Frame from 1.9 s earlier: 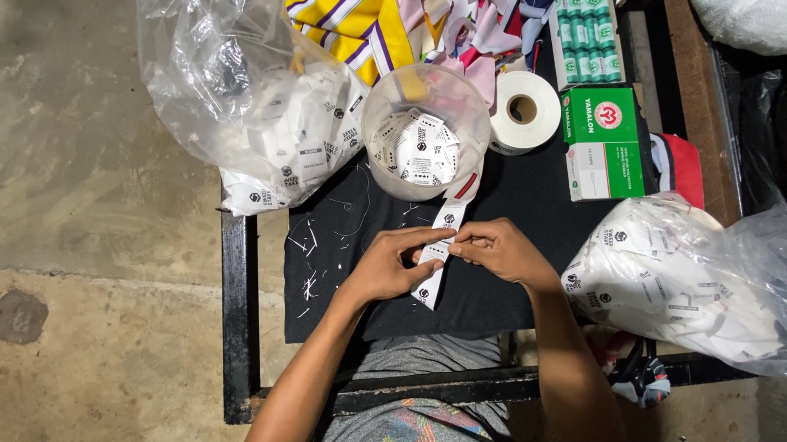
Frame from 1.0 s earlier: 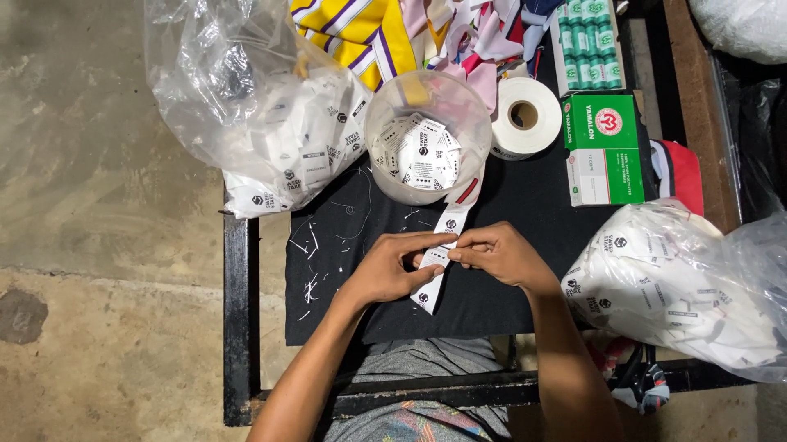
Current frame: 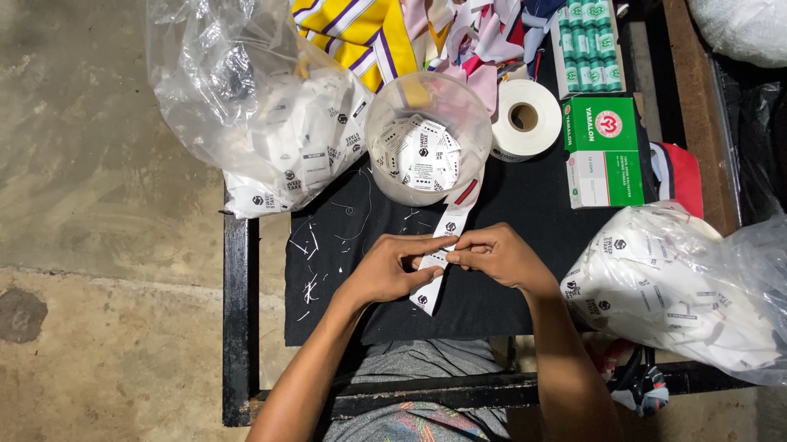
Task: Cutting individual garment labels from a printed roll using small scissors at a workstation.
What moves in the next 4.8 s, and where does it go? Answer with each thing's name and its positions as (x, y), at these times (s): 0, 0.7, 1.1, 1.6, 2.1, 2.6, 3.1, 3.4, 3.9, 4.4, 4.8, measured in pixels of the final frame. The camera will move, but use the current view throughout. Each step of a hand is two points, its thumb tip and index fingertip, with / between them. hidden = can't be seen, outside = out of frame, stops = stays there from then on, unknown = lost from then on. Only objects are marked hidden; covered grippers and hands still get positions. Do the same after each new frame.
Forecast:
small red and green thread snips: hidden hidden hidden hidden (501, 273) (463, 266) (455, 253) (450, 241) (452, 241) (449, 246) (421, 243)
printed white label strip: (440, 253) (440, 251) (440, 251) (439, 250) (436, 246) (447, 255) (466, 218) (462, 230) (467, 224) (477, 222) (464, 238)
left hand: (442, 271)/(458, 237) (439, 272)/(454, 237) (438, 274)/(453, 239) (437, 270)/(452, 236) (435, 258)/(444, 235) (449, 289)/(456, 242) (454, 269)/(466, 258) (449, 258)/(455, 257) (452, 259)/(459, 258) (441, 265)/(441, 270) (409, 255)/(426, 245)
right hand: (453, 258)/(451, 257) (449, 254)/(450, 260) (450, 256)/(451, 265) (452, 256)/(445, 254) (476, 258)/(455, 252) (457, 266)/(462, 258) (457, 244)/(466, 239) (479, 221)/(478, 215) (467, 239)/(485, 231) (471, 232)/(474, 210) (461, 242)/(459, 224)

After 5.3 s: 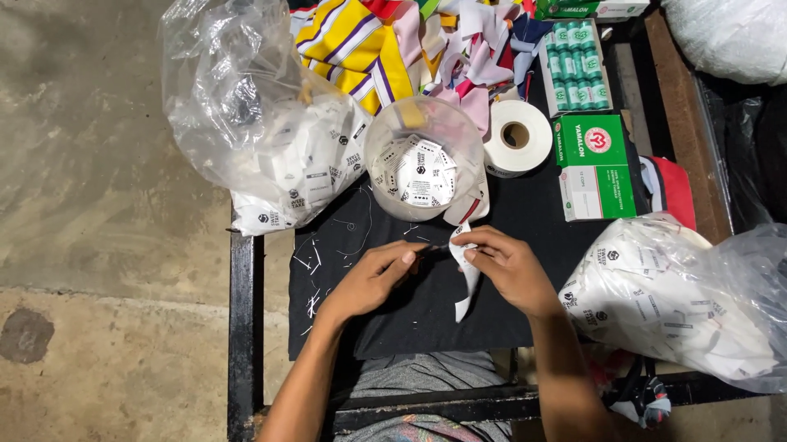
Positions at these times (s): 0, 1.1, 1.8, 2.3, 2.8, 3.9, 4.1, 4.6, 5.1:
small red and green thread snips: (425, 250) (431, 249) (450, 262) (449, 265) (441, 266) (449, 267) stops
printed white label strip: (464, 252) (471, 244) (480, 242) (478, 246) (467, 244) (464, 242) stops
left hand: (411, 252)/(438, 246) (419, 252)/(436, 249) (445, 265)/(455, 264) (447, 268)/(459, 267) (447, 271)/(459, 266) stops
right hand: (464, 254)/(452, 241) (465, 261)/(455, 240) (466, 273)/(463, 253) (467, 275)/(461, 254) (460, 276)/(452, 255) stops

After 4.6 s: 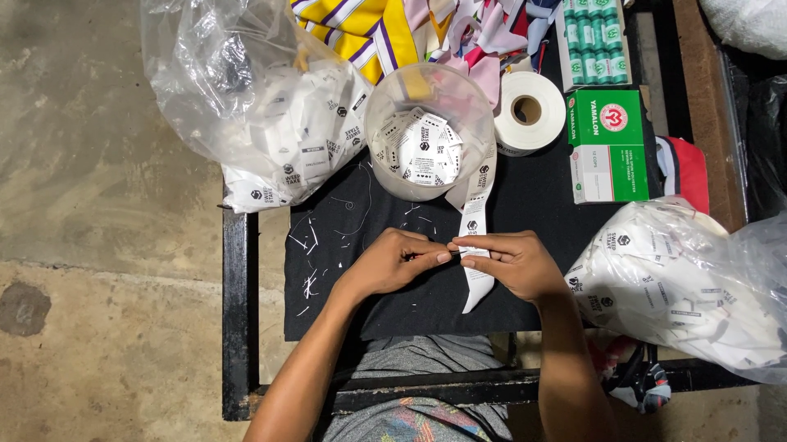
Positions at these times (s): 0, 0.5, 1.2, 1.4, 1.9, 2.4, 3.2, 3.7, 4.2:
small red and green thread snips: (451, 253) (450, 253) (452, 253) (452, 253) (452, 252) (447, 236) (376, 231) (394, 234) (405, 240)
single white garment label: hidden hidden hidden hidden hidden (472, 278) (436, 233) (442, 260) (460, 117)
left hand: (445, 258)/(459, 256) (445, 258)/(459, 254) (444, 258)/(459, 254) (442, 257)/(459, 254) (443, 256)/(460, 251) (433, 239)/(445, 251) (412, 240)/(384, 232) (412, 251)/(401, 249) (404, 251)/(402, 245)
right hand: (462, 262)/(452, 239) (462, 263)/(452, 240) (460, 262)/(450, 239) (461, 261)/(449, 237) (460, 264)/(449, 239) (461, 268)/(459, 208) (473, 238)/(478, 213) (447, 266)/(434, 262) (466, 131)/(468, 90)

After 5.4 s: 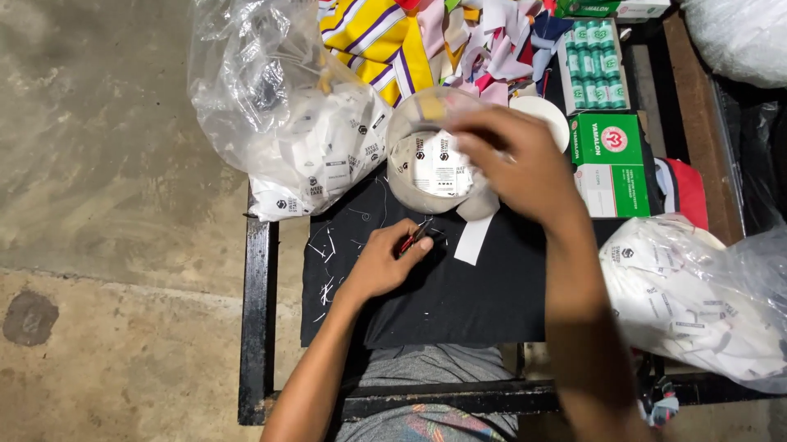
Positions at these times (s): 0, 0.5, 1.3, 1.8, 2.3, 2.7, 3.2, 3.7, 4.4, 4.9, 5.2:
small red and green thread snips: (413, 238) (448, 243) (533, 181) (552, 183) (569, 203) (568, 190) (510, 236) (494, 242) (491, 234) (481, 227) (471, 252)
white label roll: (544, 120) (544, 120) (542, 134) (541, 135) (540, 141) (546, 129) stops
printed white label strip: (473, 233) (479, 225) (473, 228) (473, 232) (477, 230) (476, 241) (471, 242) (473, 254) (462, 262) (452, 238) (448, 245)
left hand: (425, 244)/(419, 247) (472, 255)/(467, 224) (465, 248)/(453, 225) (462, 273)/(459, 272) (462, 298)/(457, 294) (461, 309)/(453, 303) (457, 303)/(443, 304) (470, 292)/(445, 300) (466, 279)/(470, 262) (457, 256)/(461, 239) (451, 258)/(452, 238)
right hand: (457, 141)/(449, 128) (439, 255)/(444, 241) (531, 182)/(525, 160) (545, 181)/(551, 159) (554, 191)/(542, 182) (560, 190)/(560, 166) (482, 239)/(479, 258) (467, 256)/(461, 248) (464, 238)/(454, 223) (491, 234)/(479, 221) (478, 259)/(466, 252)

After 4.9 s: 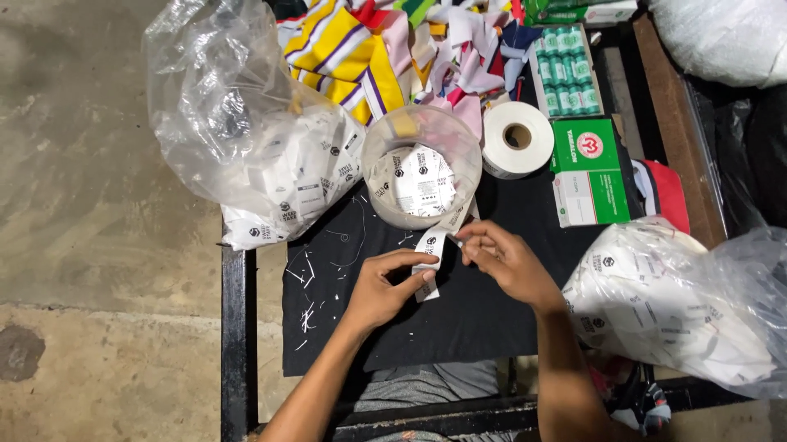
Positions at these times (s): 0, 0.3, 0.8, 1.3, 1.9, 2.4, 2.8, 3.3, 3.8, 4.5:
small red and green thread snips: (459, 242) (450, 268) (446, 265) stops
right hand: (469, 249)/(457, 235) (458, 275)/(446, 267) (453, 272)/(445, 270) stops

